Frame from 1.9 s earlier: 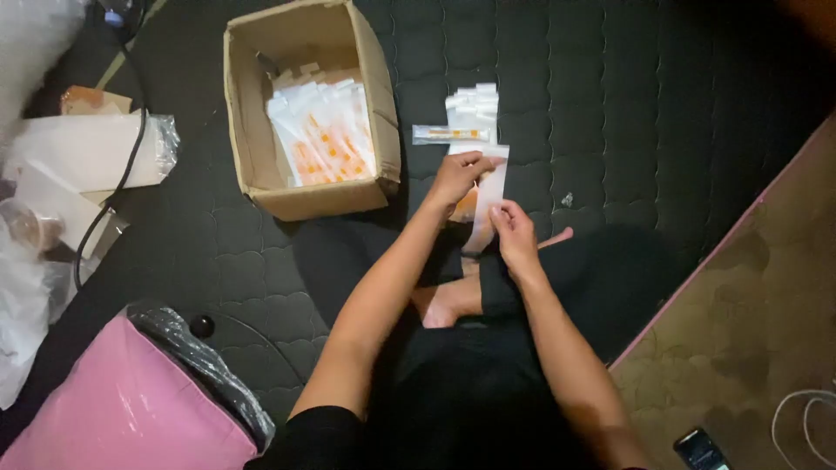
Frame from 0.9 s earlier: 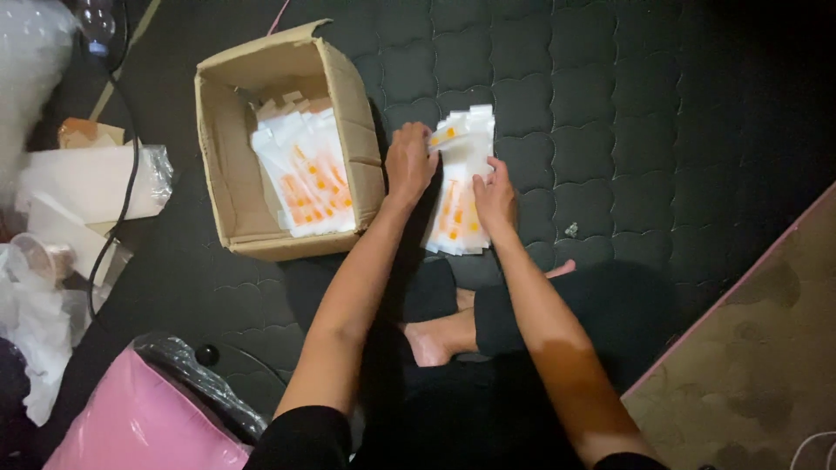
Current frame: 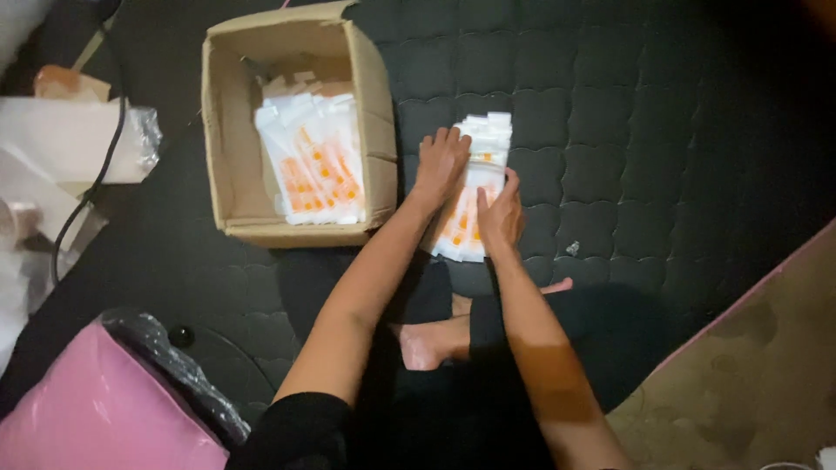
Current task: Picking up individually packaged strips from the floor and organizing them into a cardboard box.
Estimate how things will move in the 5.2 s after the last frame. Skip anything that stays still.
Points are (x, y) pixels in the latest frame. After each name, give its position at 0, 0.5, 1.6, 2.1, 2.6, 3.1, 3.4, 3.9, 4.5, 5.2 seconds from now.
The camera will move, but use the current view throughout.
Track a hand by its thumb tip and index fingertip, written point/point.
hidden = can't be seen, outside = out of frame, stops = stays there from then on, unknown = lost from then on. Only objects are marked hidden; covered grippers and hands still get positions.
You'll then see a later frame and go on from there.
translucent strip bag with orange print: hidden hidden (347, 171) (366, 230) (454, 286) (475, 276) (477, 271) (471, 262) (510, 279) (503, 267)
left hand: (465, 154)/(462, 147) (379, 145)/(369, 117) (309, 136)/(318, 126) (334, 225)/(335, 215) (433, 279)/(434, 271) (403, 265)/(404, 258) (406, 259)/(406, 252) (401, 254)/(402, 248) (451, 325)/(454, 317) (500, 233)/(498, 234)
right hand: (481, 192)/(507, 170) (425, 180)/(429, 158) (342, 152)/(347, 135) (401, 240)/(409, 237) (465, 297)/(466, 285) (538, 287)/(537, 274) (552, 278)/(552, 267) (538, 270)/(546, 256) (556, 237)/(559, 232) (505, 270)/(525, 231)

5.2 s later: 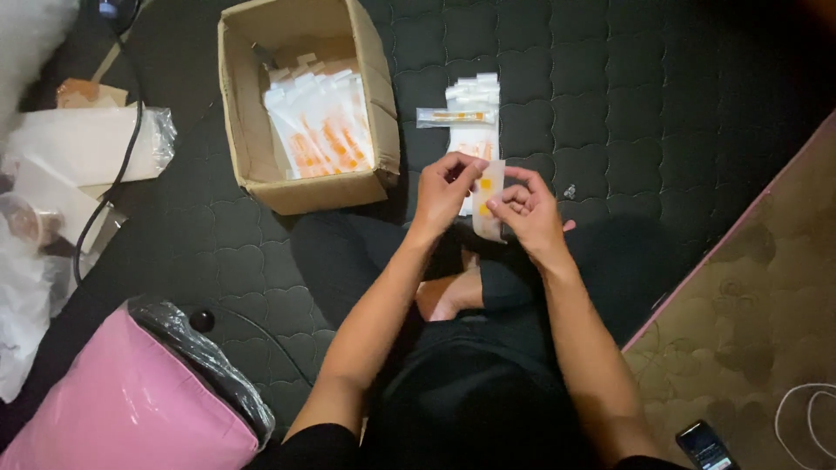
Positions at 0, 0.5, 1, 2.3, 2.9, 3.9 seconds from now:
translucent strip bag with orange print: (489, 200) (473, 204) (479, 204) (516, 204) (489, 193) (508, 202)
left hand: (483, 164)/(482, 168) (460, 133)/(462, 138) (466, 134)/(468, 137) (444, 208)/(448, 209) (418, 195)/(421, 196) (438, 226)/(442, 223)
right hand: (491, 204)/(507, 169) (475, 255)/(474, 249) (482, 254)/(481, 247) (523, 217)/(524, 219) (530, 193)/(536, 195) (559, 186)/(559, 187)

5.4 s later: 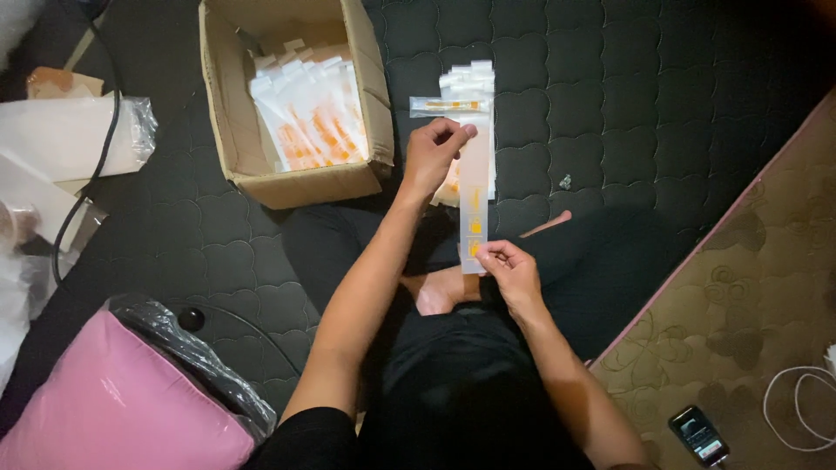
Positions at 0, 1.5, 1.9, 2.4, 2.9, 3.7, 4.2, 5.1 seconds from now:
translucent strip bag with orange print: (474, 196) (494, 220) (498, 205) (507, 183) (506, 186) (502, 184) (531, 180) (492, 183)
left hand: (472, 129)/(469, 139) (457, 173)/(471, 169) (496, 150)/(490, 162) (513, 117)/(511, 120) (508, 120)/(505, 123) (498, 115)/(494, 121) (458, 166)/(457, 169) (423, 189)/(429, 188)
right hand: (479, 254)/(479, 249) (505, 198)/(486, 197) (507, 199)/(487, 199) (513, 240)/(495, 240) (513, 243)/(495, 243) (516, 250)/(499, 247) (601, 208)/(640, 196) (543, 177)/(543, 182)

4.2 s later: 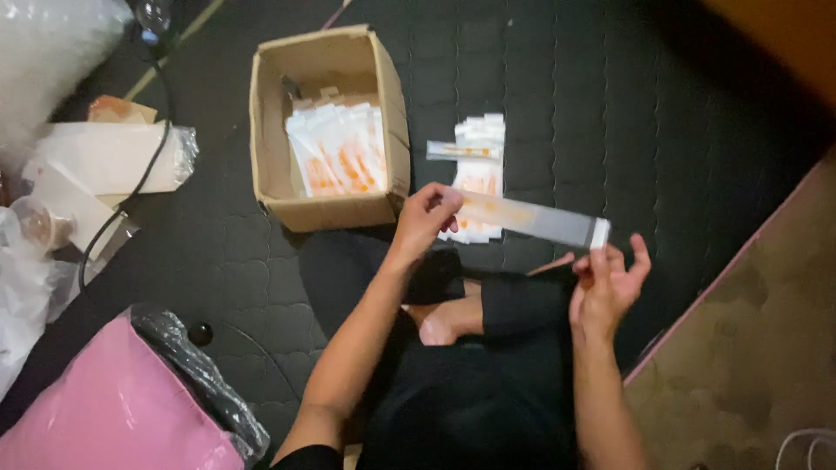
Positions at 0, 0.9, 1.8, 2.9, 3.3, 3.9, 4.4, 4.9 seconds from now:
translucent strip bag with orange print: (530, 218) (494, 220) (497, 221) (486, 225) (488, 226) (489, 226) (490, 225) (512, 236)
left hand: (462, 200)/(461, 203) (430, 220)/(435, 220) (432, 223)/(438, 223) (486, 164)/(481, 175) (492, 167)/(487, 177) (491, 168)/(488, 176) (478, 174)/(474, 181) (465, 236)/(464, 239)
right hand: (597, 250)/(636, 241) (543, 218)/(544, 222) (545, 217)/(546, 219) (487, 267)/(487, 264) (486, 288)/(484, 284) (488, 287)/(485, 284) (504, 281)/(502, 279) (518, 246)/(522, 248)

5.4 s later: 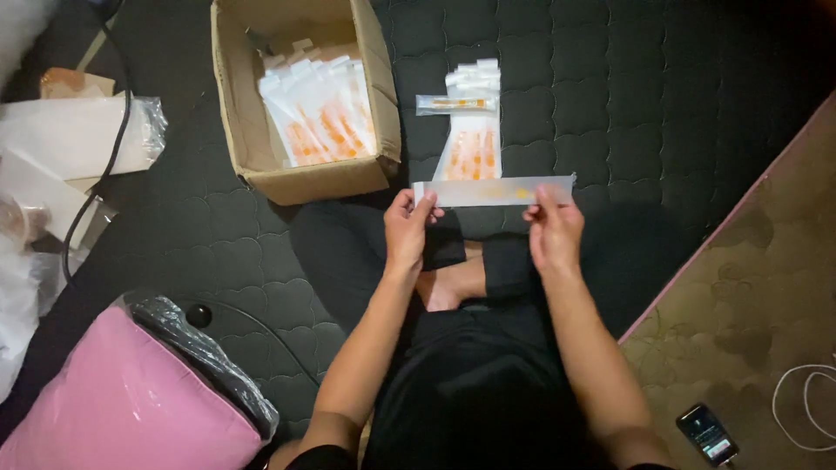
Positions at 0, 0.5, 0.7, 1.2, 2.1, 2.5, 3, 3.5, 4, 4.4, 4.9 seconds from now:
small clear packet with orange-marked item: (453, 104) (453, 104) (453, 104) (453, 104) (453, 104) (453, 104) (453, 104) (453, 104) (453, 104) (478, 94) (469, 77)
translucent strip bag with orange print: (494, 192) (485, 194) (469, 197) (467, 201) (483, 190) (484, 188) (487, 186) (488, 182) (484, 186) (496, 166) (484, 165)
left hand: (432, 195)/(431, 198) (432, 198)/(431, 200) (436, 200)/(433, 206) (476, 209)/(460, 186) (490, 123)/(484, 128) (498, 124)/(491, 132) (496, 128)/(485, 137) (496, 123)/(487, 129) (503, 137)/(496, 139) (451, 131)/(454, 114) (444, 113)/(441, 106)
right hand: (542, 189)/(546, 193) (536, 189)/(570, 175) (462, 220)/(476, 206) (474, 208)/(477, 204) (490, 241)/(482, 240) (490, 249)/(483, 243) (492, 250)/(486, 245) (493, 245)/(486, 240) (485, 192)/(490, 175) (497, 172)/(508, 150) (488, 168)/(498, 143)

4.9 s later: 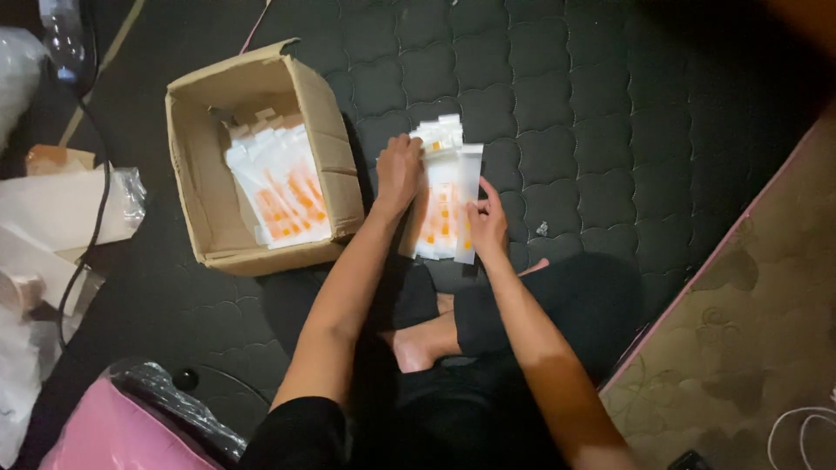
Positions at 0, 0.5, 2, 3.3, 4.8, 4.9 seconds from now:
translucent strip bag with orange print: (468, 204) (463, 184) hidden hidden hidden hidden
translucent strip bag with orange print: hidden hidden hidden (281, 193) (406, 259) (398, 262)
left hand: (420, 157)/(417, 151) (422, 165)/(421, 151) (259, 126)/(264, 120) (263, 194)/(265, 191) (371, 254)/(370, 255) (376, 255)/(376, 258)
right hand: (471, 207)/(480, 181) (455, 199)/(453, 183) (254, 160)/(251, 151) (303, 213)/(299, 207) (527, 257)/(530, 243) (511, 260)/(516, 236)

